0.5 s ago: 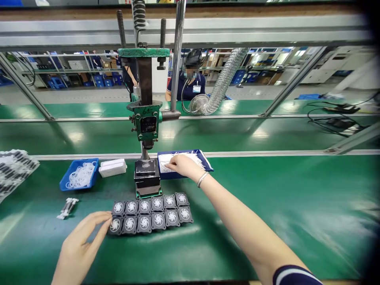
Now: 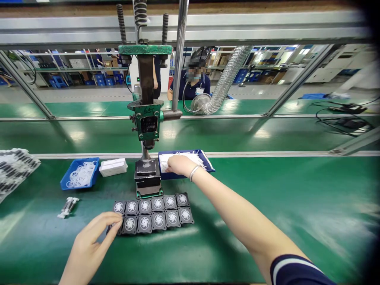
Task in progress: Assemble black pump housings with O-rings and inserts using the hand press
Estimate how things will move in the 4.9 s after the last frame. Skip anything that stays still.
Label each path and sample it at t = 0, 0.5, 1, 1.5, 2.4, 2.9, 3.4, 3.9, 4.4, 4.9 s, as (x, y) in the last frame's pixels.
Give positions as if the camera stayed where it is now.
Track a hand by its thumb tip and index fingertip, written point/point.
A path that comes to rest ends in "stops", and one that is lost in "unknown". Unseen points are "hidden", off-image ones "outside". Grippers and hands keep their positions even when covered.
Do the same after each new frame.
thin white pin: hidden hidden (167, 165) (145, 212) (136, 222) hidden hidden hidden hidden hidden
thin white pin: hidden hidden hidden hidden hidden hidden hidden (162, 166) (158, 203) (165, 211)
left hand: (119, 225)/(120, 224) (128, 227)/(130, 226) (130, 230)/(134, 229) (148, 215)/(151, 201) (128, 219)/(130, 215) (126, 221)/(132, 218) (129, 225)/(133, 214) (127, 225)/(131, 217) (154, 211)/(153, 194) (156, 213)/(158, 207)
right hand: (165, 171)/(170, 168) (168, 174)/(169, 173) (167, 165)/(169, 168) (144, 210)/(154, 215) (139, 228)/(146, 222) (170, 162)/(170, 164) (163, 165)/(161, 167) (159, 168)/(161, 169) (160, 199)/(161, 201) (172, 206)/(175, 211)

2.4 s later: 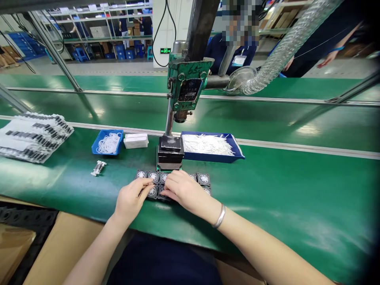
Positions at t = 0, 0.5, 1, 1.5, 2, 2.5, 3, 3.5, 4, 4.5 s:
thin white pin: hidden hidden hidden (185, 144) (184, 175) (188, 184) (188, 187) hidden hidden hidden
thin white pin: hidden hidden hidden hidden hidden hidden hidden hidden (201, 140) (207, 153)
left hand: (151, 185)/(153, 182) (150, 186)/(155, 185) (152, 189)/(156, 182) (150, 189)/(154, 184) (178, 182)/(178, 167) (179, 185)/(181, 180) (184, 190)/(186, 190) (181, 190)/(188, 187) (182, 189)/(184, 180) (170, 186)/(175, 183)
right hand: (160, 194)/(167, 191) (195, 140)/(195, 143) (186, 144)/(184, 145) (182, 146)/(184, 147) (187, 172)/(188, 174) (195, 181)/(199, 186) (190, 186)/(197, 189) (185, 194)/(194, 190) (199, 141)/(203, 146) (208, 151)/(206, 151)

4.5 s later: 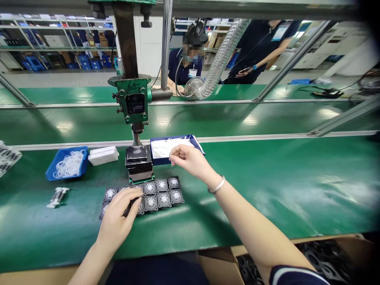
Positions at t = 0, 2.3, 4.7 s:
left hand: (139, 201)/(143, 196) outside outside/(305, 271)
right hand: (171, 157)/(170, 157) (347, 253)/(364, 259) unknown

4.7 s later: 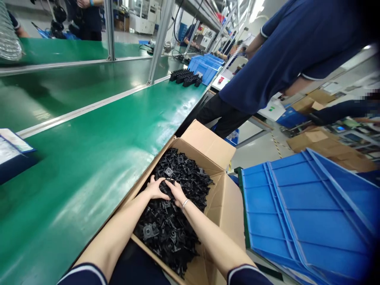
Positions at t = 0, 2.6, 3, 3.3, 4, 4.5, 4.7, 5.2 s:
handful of black pump housings: (166, 188) (35, 191) stops
handful of black pump housings: hidden (168, 226) (169, 213) (175, 203) (100, 161) (65, 181) (63, 189) (64, 187)
left hand: (170, 202)/(165, 179) (169, 253)/(163, 205) (173, 223)/(167, 200) (178, 221)/(174, 195) (93, 174)/(93, 151) (77, 220)/(69, 193) (93, 221)/(88, 197) (86, 219)/(94, 196)

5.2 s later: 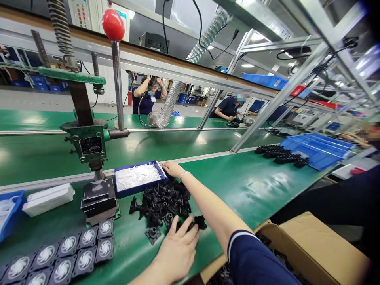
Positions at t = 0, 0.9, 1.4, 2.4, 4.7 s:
press lever with red knob: (116, 67) (116, 67) (116, 67) (116, 67) (155, 106)
square black plate with white swirl insert: (104, 249) (104, 249) (105, 247) outside (97, 183)
black pump housing: hidden hidden (141, 262) (127, 284) (98, 176)
left hand: (197, 252)/(202, 235) (177, 284)/(195, 267) (101, 256)/(113, 232) outside/(116, 257) (101, 185)/(94, 175)
right hand: (159, 163)/(159, 162) (208, 215)/(209, 205) outside/(135, 251) outside/(121, 281) (114, 123)/(147, 72)

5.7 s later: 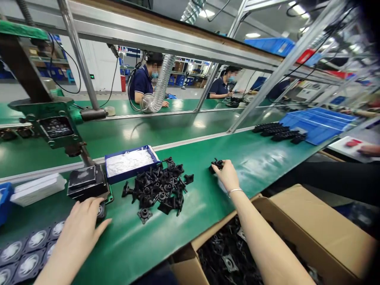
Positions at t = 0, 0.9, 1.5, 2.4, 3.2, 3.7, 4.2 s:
press lever with red knob: (76, 48) (76, 48) (76, 48) (76, 48) (76, 48) (80, 37) (85, 23)
square black plate with white swirl insert: (217, 168) (228, 160) stops
square black plate with white swirl insert: (100, 211) (123, 239) (113, 248) (102, 249) (56, 191) (71, 176) (73, 172)
black pump housing: (218, 164) (230, 157) stops
black pump housing: hidden (186, 183) (141, 236) (114, 246) (69, 179) (80, 166) (78, 165)
left hand: (109, 213)/(105, 199) (126, 246)/(128, 226) (118, 255)/(116, 228) (119, 257)/(112, 227) (76, 187)/(69, 175) (85, 172)/(79, 162) (83, 173)/(76, 164)
right hand: (213, 163)/(220, 160) (188, 184)/(188, 182) (143, 237)/(141, 233) (110, 253)/(109, 246) (64, 97)/(70, 54) unknown

